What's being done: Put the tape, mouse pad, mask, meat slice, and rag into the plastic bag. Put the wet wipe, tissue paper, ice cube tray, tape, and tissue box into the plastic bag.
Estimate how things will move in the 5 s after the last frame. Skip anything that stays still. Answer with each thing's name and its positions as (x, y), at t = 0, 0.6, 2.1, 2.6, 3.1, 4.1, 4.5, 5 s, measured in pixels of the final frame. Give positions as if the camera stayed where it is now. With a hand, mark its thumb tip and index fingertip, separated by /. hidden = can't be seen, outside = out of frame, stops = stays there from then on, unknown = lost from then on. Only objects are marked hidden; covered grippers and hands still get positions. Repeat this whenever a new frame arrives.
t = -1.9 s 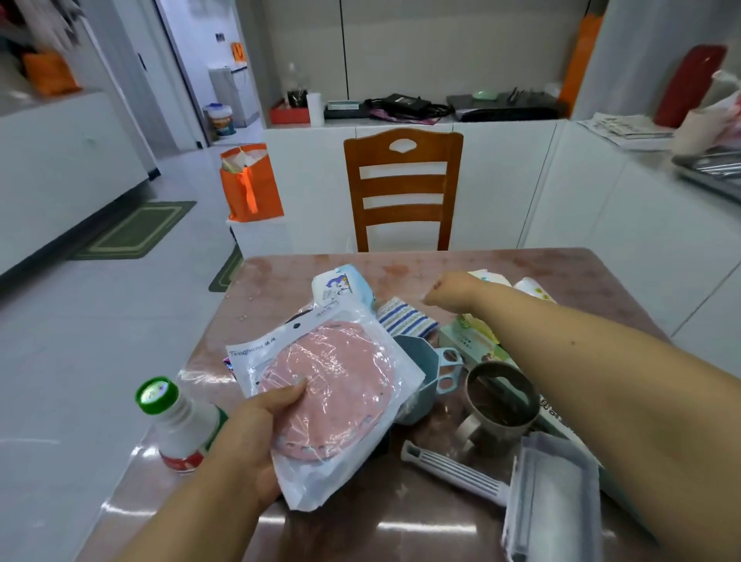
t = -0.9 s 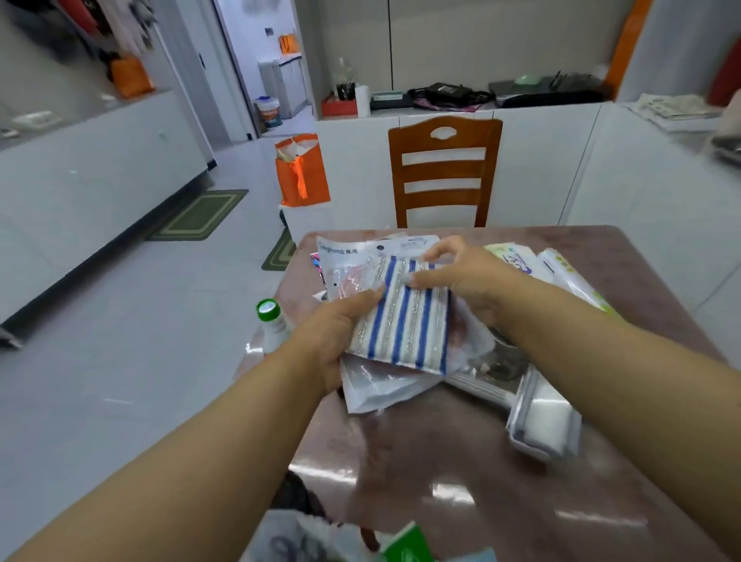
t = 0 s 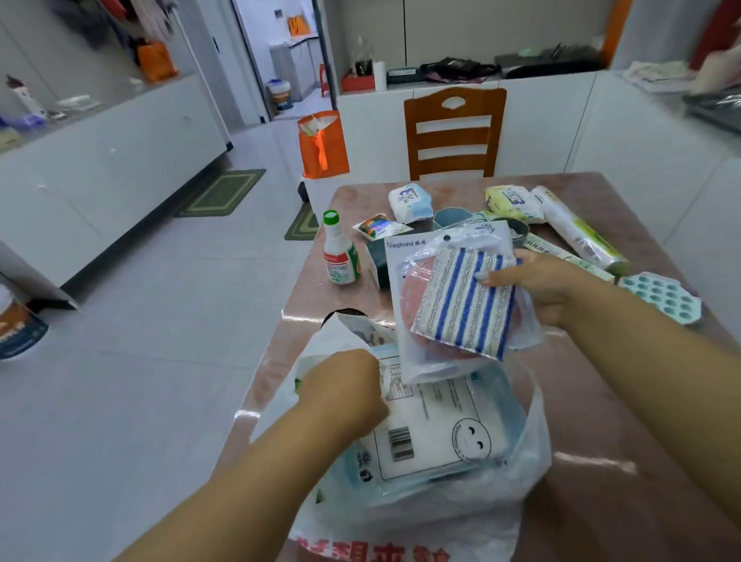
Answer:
pink round pad in plastic packet: (415, 290) hidden (418, 345) stops
blue and silver striped rag: (467, 301) (366, 416) hidden hidden hidden hidden hidden hidden
white plastic shopping bag: (399, 492) (375, 494) (426, 334) stops
blue wet wipes pack: (410, 203) (410, 203) (410, 203) (410, 203) (410, 206) (416, 189) (413, 182) hidden
yellow baby wipes pack: (514, 203) (514, 203) (514, 203) (514, 203) (514, 203) (479, 209) (482, 185) (464, 148)
left hand: (377, 399)/(360, 399) (288, 254)/(311, 273) (413, 149)/(383, 170) unknown
right hand: (474, 282)/(474, 269) (331, 410)/(310, 351) (559, 146)/(571, 165) (485, 164)/(497, 180) (419, 203)/(432, 217) (474, 204)/(494, 210) (472, 184)/(490, 177) (466, 121)/(454, 138)

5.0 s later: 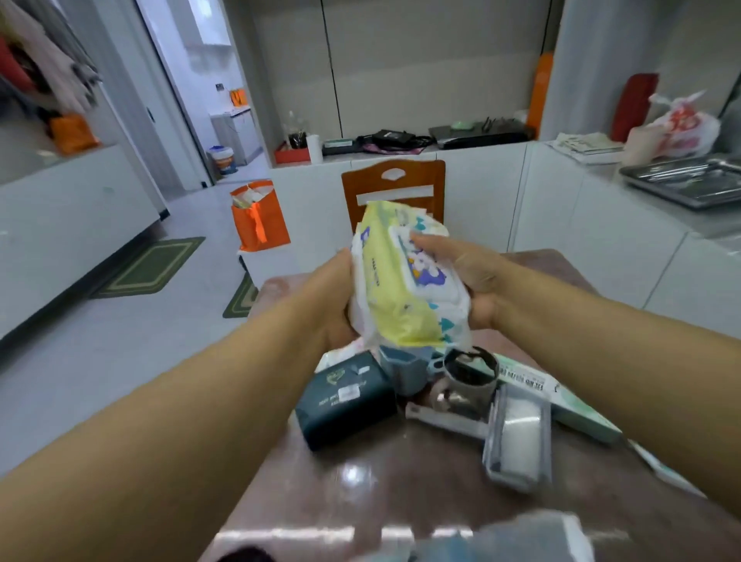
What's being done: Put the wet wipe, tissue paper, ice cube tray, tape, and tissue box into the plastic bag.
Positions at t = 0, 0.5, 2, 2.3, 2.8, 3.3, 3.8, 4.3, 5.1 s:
white plastic shopping bag: (509, 542) (509, 542) outside outside outside outside outside outside outside
yellow baby wipes pack: (408, 278) outside outside stops
white sachet with colorful print: (338, 356) (338, 356) (338, 356) (338, 356) (338, 356) (338, 356) (311, 347) (304, 336) (317, 525)
left hand: (371, 245)/(407, 262) outside unknown
right hand: (405, 245)/(391, 264) (435, 442)/(411, 477) outside outside (284, 514)/outside (334, 326)/(340, 341) (340, 351)/(349, 340) (319, 309)/(322, 306) (558, 545)/outside

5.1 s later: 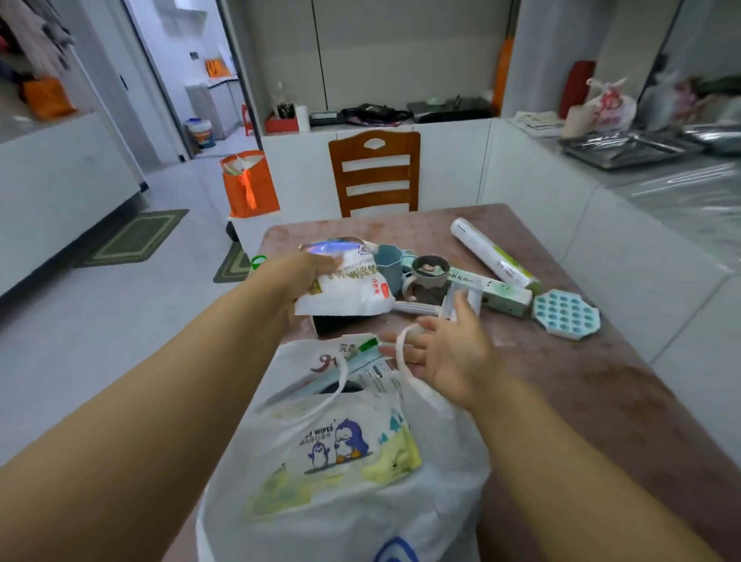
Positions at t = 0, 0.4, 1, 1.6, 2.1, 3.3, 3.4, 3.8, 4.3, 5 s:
white plastic shopping bag: (353, 492) (383, 494) (412, 460) (443, 404) (443, 404) (405, 453) (401, 453) (400, 445) (393, 450) (409, 453)
white sachet with colorful print: (344, 279) (418, 419) hidden hidden hidden hidden hidden hidden hidden hidden
teal and white ice cube tray: (566, 314) (566, 314) (566, 314) (558, 315) (551, 312) (409, 402) stops
black roll of garbage bags: (281, 386) (281, 386) (281, 386) (281, 386) (281, 386) (281, 386) (281, 386) (281, 386) (286, 394) (375, 245)
left hand: (344, 265)/(336, 272) (432, 388)/(437, 376) (423, 347)/(407, 368) (445, 311)/(439, 327) (445, 302)/(439, 312) (297, 257)/(316, 261) (279, 254)/(303, 262) (272, 338)/(286, 329) (309, 342)/(302, 351) (366, 195)/(356, 217)
right hand: (455, 283)/(407, 322) (607, 232)/(492, 264) (585, 259)/(529, 306) (567, 298)/(599, 312) (548, 315)/(579, 311) (367, 291)/(372, 286) (346, 258)/(341, 247) (350, 258)/(314, 315) (386, 254)/(369, 329) (375, 300)/(377, 199)

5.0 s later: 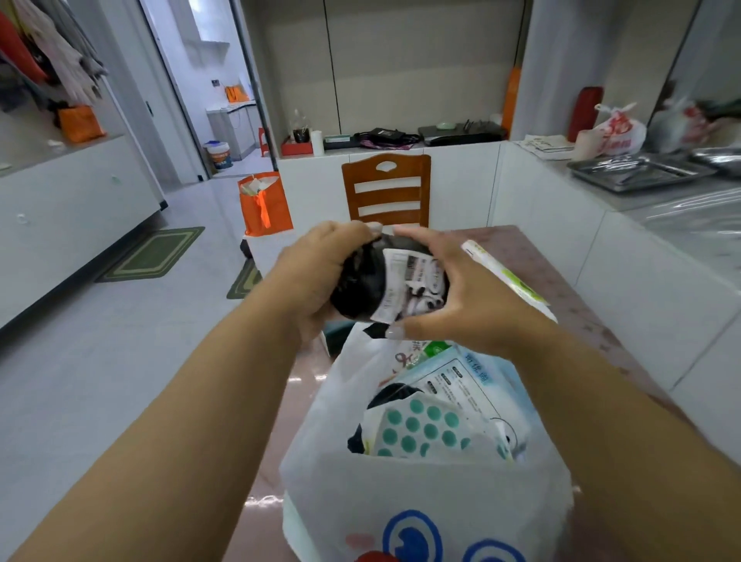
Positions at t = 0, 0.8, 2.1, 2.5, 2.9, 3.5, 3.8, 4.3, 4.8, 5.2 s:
white plastic shopping bag: (423, 481) (429, 484) (412, 475) (414, 480) (413, 487) (412, 480) (422, 435) stops
black roll of garbage bags: (391, 279) (509, 417) stops
dark green tissue pack: (337, 338) (337, 338) (337, 338) (337, 338) (337, 338) (337, 338) (337, 338) (337, 338) (362, 326) (364, 312)
white lint roller with clear cover: (475, 321) (475, 321) (475, 321) (475, 321) (475, 321) (475, 321) (475, 321) (475, 321) (475, 321) (470, 301)
left hand: (381, 228)/(371, 246) (357, 276)/(380, 277) (322, 284)/(322, 288) (328, 287)/(314, 308) (315, 277)/(299, 309) (339, 259)/(312, 301) (363, 209)/(333, 252) (390, 279)/(388, 271) (389, 308)/(365, 284) (365, 320)/(353, 308)
right hand: (390, 328)/(392, 231) (512, 347)/(532, 318) (523, 233)/(515, 250) (482, 250)/(498, 244) (411, 316)/(394, 297) (387, 295)/(381, 333) (437, 133)/(415, 202) (422, 275)/(432, 261) (444, 312)/(463, 289) (453, 318)/(478, 320)

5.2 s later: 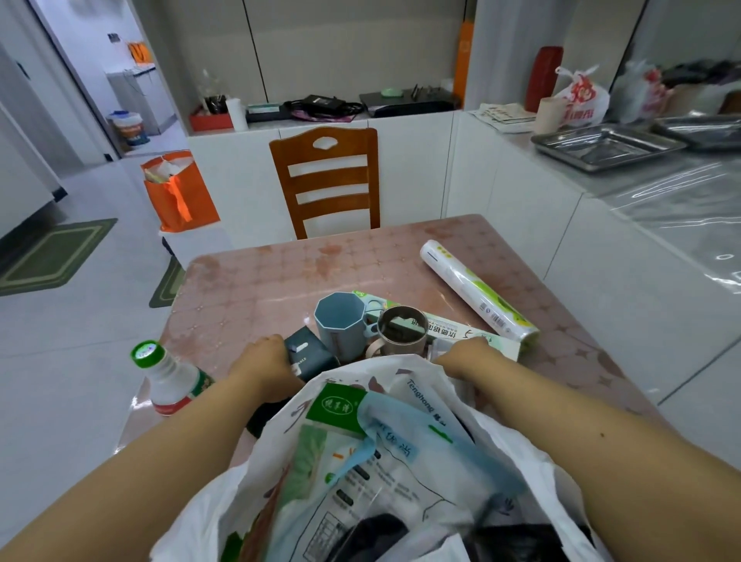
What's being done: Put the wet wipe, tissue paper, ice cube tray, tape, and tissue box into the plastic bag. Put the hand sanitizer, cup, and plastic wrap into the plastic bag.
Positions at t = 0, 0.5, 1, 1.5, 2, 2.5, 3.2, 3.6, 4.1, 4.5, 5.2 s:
white plastic shopping bag: (388, 481) (388, 481) (388, 481) (379, 559) outside outside outside outside outside stops
dark green tissue pack: (299, 365) (290, 353) (385, 361) (397, 509) stops
white lint roller with clear cover: (446, 353) (491, 365) (598, 183) (604, 459) outside hidden hidden hidden hidden hidden hidden
white sanitizer bottle with green cap: (171, 380) (171, 380) (171, 380) (171, 380) (171, 380) (171, 380) (171, 380) (171, 380) (171, 380) (189, 401) (249, 272)
left hand: (301, 377)/(283, 359) (313, 361)/(278, 337) (480, 344)/(367, 305) outside/(69, 522) outside outside outside (98, 526)/(126, 542) outside/(4, 430) (164, 349)/(158, 316) (22, 104)/(14, 167)
right hand: (422, 366)/(454, 360) (468, 340)/(492, 336) (587, 106)/(590, 145) (509, 292)/(537, 284) outside outside outside outside/(717, 446) unknown

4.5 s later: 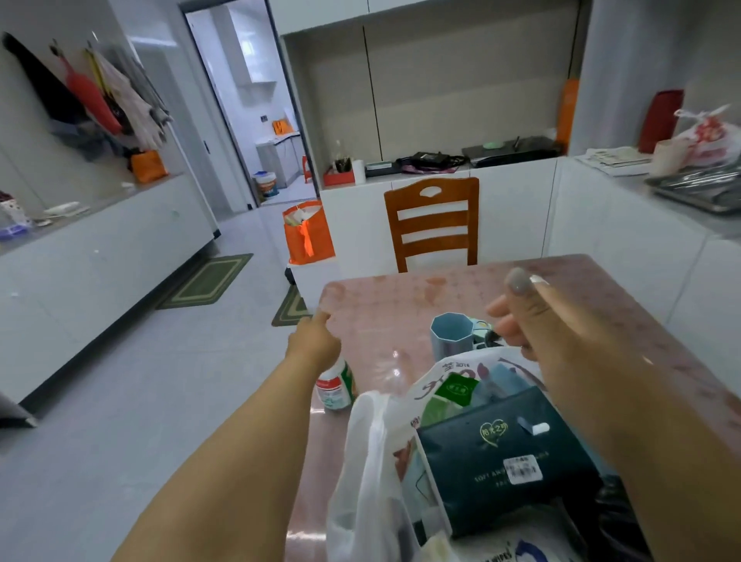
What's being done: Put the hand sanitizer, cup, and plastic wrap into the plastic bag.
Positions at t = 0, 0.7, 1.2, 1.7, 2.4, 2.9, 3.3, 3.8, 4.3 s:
white plastic shopping bag: (452, 487) (452, 487) outside outside (540, 461) stops
white sanitizer bottle with green cap: (335, 382) (416, 282) (494, 489) (408, 465) (418, 521) stops
smoky translucent cup with beige handle: (511, 343) (511, 343) (511, 343) (511, 343) (511, 343) (511, 343) (500, 347) (491, 358) (502, 354)
left hand: (333, 336)/(327, 314) (391, 199)/(368, 220) (383, 432)/(379, 488) (355, 394)/(368, 376) (346, 350)/(350, 429) (433, 318)/(433, 322) (439, 349)/(447, 342) (460, 348)/(464, 350) (458, 343)/(465, 344)
right hand: (542, 275)/(481, 320) (432, 353)/(475, 264) outside/(499, 488) outside/(406, 530) (504, 213)/(483, 275) (501, 310)/(516, 320) (507, 361)/(507, 359) (512, 361)/(505, 363) (497, 345)/(476, 329)

